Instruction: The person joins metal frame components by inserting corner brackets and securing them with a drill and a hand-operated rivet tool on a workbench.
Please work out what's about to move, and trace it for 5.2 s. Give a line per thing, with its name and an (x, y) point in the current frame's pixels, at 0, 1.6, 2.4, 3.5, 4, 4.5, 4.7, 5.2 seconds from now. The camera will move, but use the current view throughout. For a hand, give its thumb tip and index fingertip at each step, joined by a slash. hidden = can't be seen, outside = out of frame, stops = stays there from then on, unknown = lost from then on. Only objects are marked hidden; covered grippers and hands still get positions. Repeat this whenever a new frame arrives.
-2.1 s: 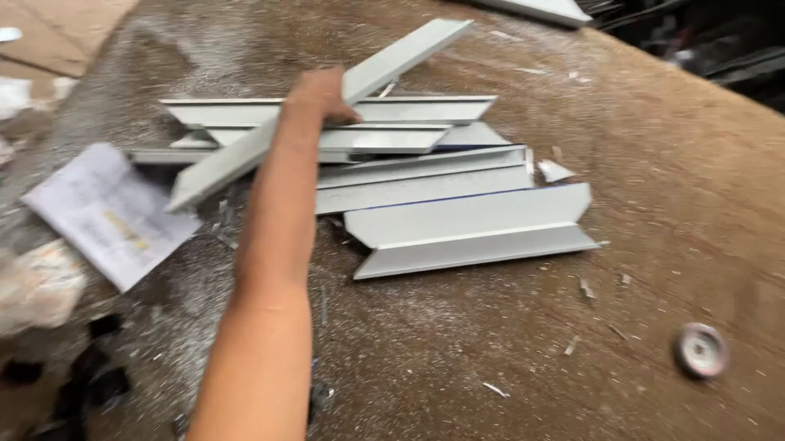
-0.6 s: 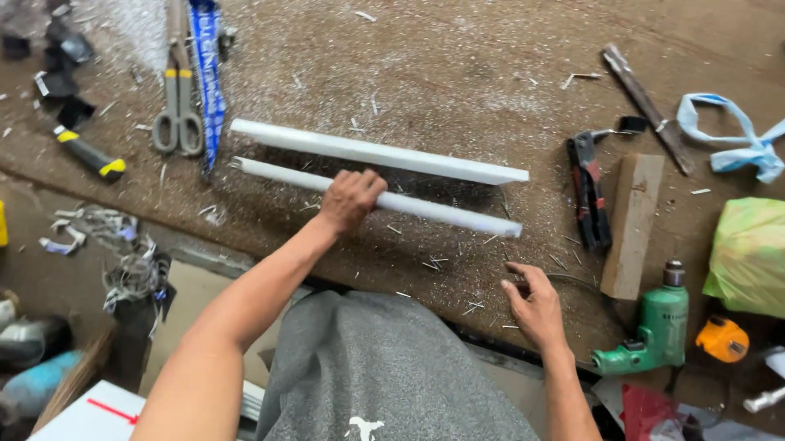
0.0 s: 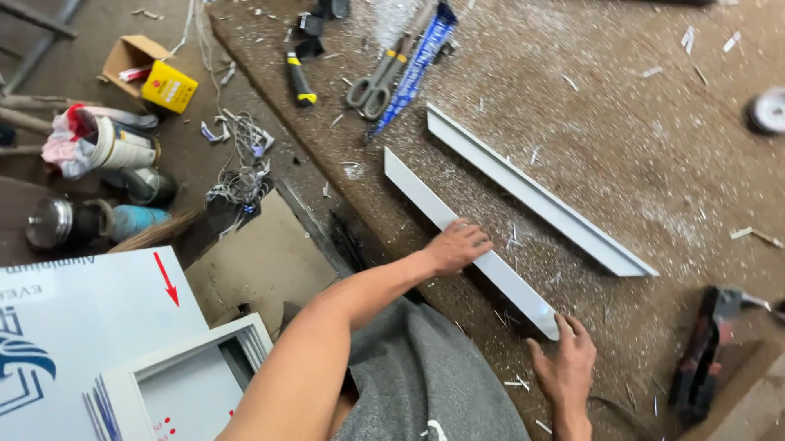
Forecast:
long white mitred profile, flat face: (470, 244) (501, 227) stops
black corner bracket: hidden outside (526, 325) (656, 399) (629, 420) (630, 410) (633, 399) (642, 371)
left hand: (464, 251)/(492, 245) (356, 13)/outside (498, 235)/(529, 208) unknown

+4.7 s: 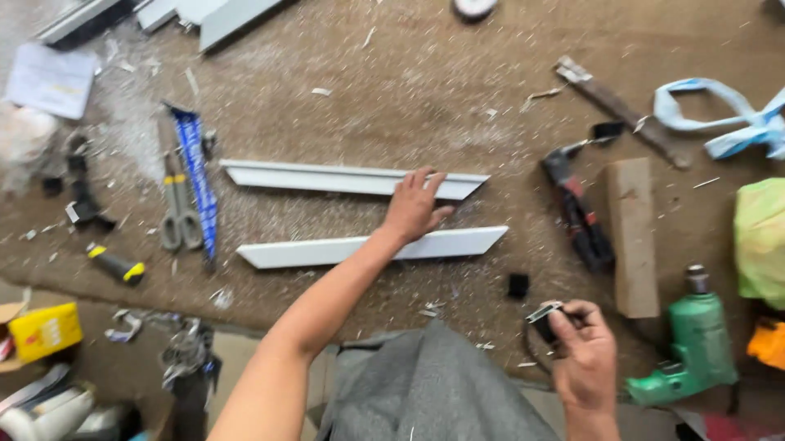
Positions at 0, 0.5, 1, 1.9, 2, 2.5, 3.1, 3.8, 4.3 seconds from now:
long white mitred profile, flat face: (372, 249) (369, 254) (361, 211) stops
short white mitred profile: hidden outside outside outside (336, 289) (345, 252) (344, 268) (430, 320) (444, 339)
black corner bracket: (548, 321) (546, 282) (542, 298) (533, 330) (538, 338) (533, 332) (514, 315) (521, 311) (579, 346)
left hand: (451, 210)/(443, 175) (415, 287)/(426, 237) (331, 39)/(326, 13) (393, 314)/(395, 310) (413, 320)/(391, 276) (293, 207)/(286, 181) (382, 297)/(365, 275) (470, 349)/(474, 267) (490, 370)/(488, 288)
right hand: (556, 318)/(570, 311) (555, 272)/(552, 266) (538, 230)/(534, 224) (535, 328)/(537, 309) (536, 340)/(544, 321) (532, 338)/(536, 314) (512, 316)/(515, 294) (530, 327)/(551, 274) (565, 370)/(566, 356)

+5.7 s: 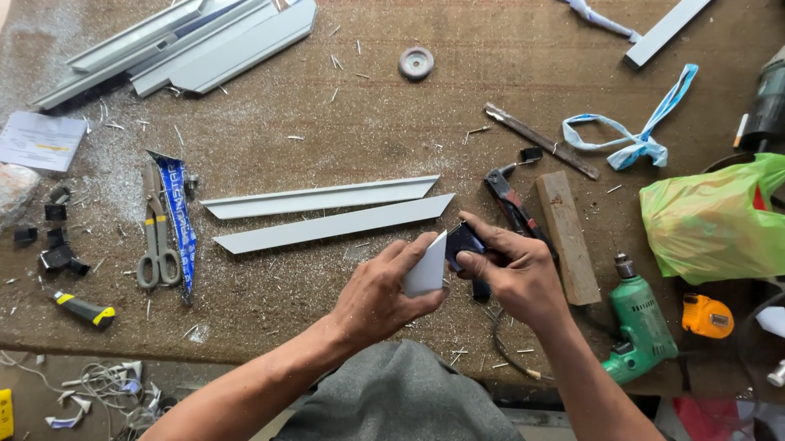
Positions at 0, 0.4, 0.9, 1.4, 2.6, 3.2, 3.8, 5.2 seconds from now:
black corner bracket: (464, 245) (462, 245) (455, 252) (464, 248) (470, 238) (464, 241) (452, 253) (439, 263)
left hand: (440, 295)/(432, 229) (439, 284)/(435, 223) (445, 285)/(430, 241) (456, 281)/(435, 240) (450, 283)/(426, 236) (446, 287)/(425, 242) (442, 286)/(427, 242) (429, 315)/(423, 253)
right hand: (460, 255)/(462, 217) (454, 257)/(462, 218) (454, 259)/(450, 227) (465, 259)/(471, 226) (470, 244)/(477, 212) (468, 246)/(471, 219) (453, 262)/(453, 230) (438, 274)/(439, 244)

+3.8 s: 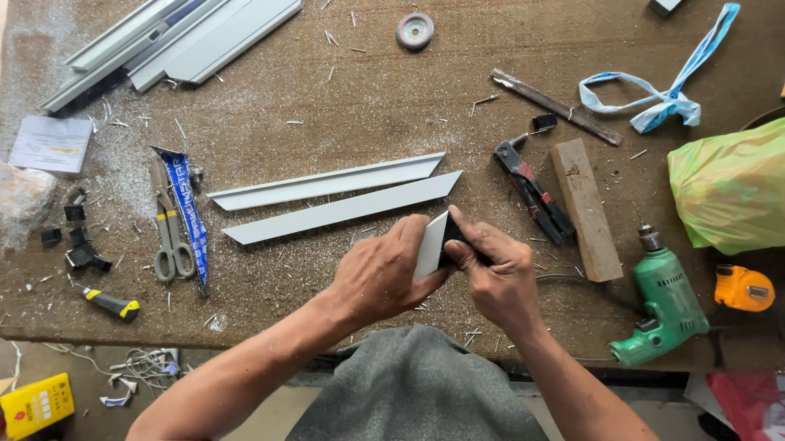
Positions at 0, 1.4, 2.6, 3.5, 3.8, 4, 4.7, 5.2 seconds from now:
short white mitred profile: (427, 250) (412, 262) (342, 303) (335, 289) stops
black corner bracket: (453, 238) (437, 250) (431, 282) (422, 283) stops
green electric drill: (664, 299) (664, 299) (664, 299) (711, 336) (593, 358) (514, 373) (472, 342) (457, 332)
left hand: (444, 272)/(427, 226) (431, 304)/(423, 238) (426, 302)/(424, 266) (426, 290)/(411, 267) (425, 288)/(411, 267) stops
right hand: (454, 247)/(452, 213) (437, 262)/(435, 231) (493, 278)/(504, 248) (707, 370)/(694, 349) unknown

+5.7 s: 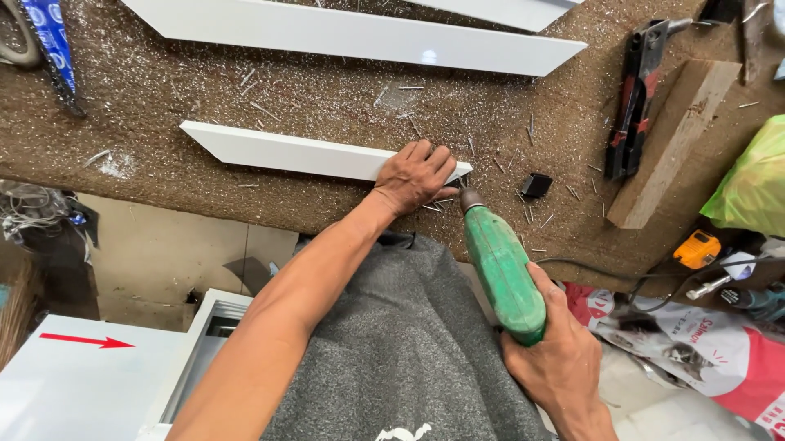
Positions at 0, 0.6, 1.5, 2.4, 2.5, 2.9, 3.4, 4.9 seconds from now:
green electric drill: (502, 269) (500, 272) (494, 280) (474, 273) (473, 273) (589, 305) (654, 246) hidden
left hand: (462, 196)/(444, 163) (463, 196)/(442, 164) (463, 197)/(442, 164) (466, 193)/(443, 165) (459, 182)/(443, 164) (465, 186)/(454, 155) (453, 201)/(452, 149) outside
right hand: (506, 331)/(535, 265) (514, 334)/(529, 262) (500, 339)/(531, 277) (475, 341)/(499, 262) (488, 341)/(499, 258) (584, 352)/(621, 322) (625, 260)/(621, 244) unknown

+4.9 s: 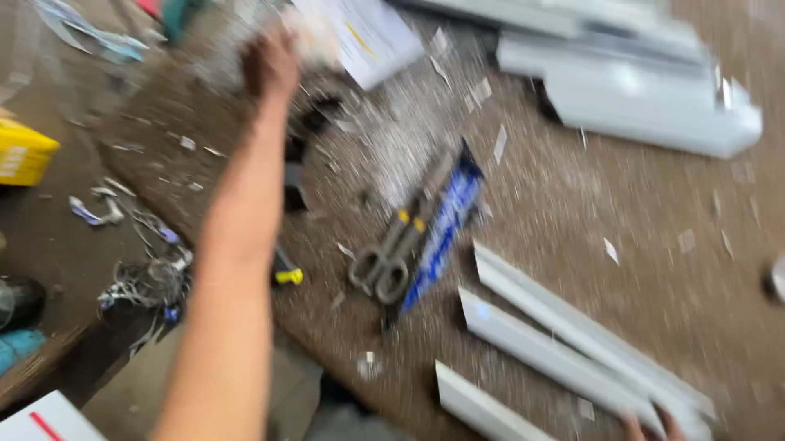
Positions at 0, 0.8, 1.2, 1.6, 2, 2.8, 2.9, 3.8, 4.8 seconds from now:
clear plastic bag of rivets: (307, 34) (711, 391) (655, 293) (641, 275) (649, 285) (564, 191) (567, 180) (556, 202) (556, 202)
handful of silver rivets: hidden hidden hidden hidden hidden (687, 284) (693, 281) (716, 303) (716, 303)
left hand: (287, 20)/(278, 28) (707, 362)/(711, 360) (688, 299)/(681, 280) (624, 297)/(645, 248) (637, 312)/(668, 244) (550, 195)/(528, 192) (524, 214)/(509, 195) outside outside

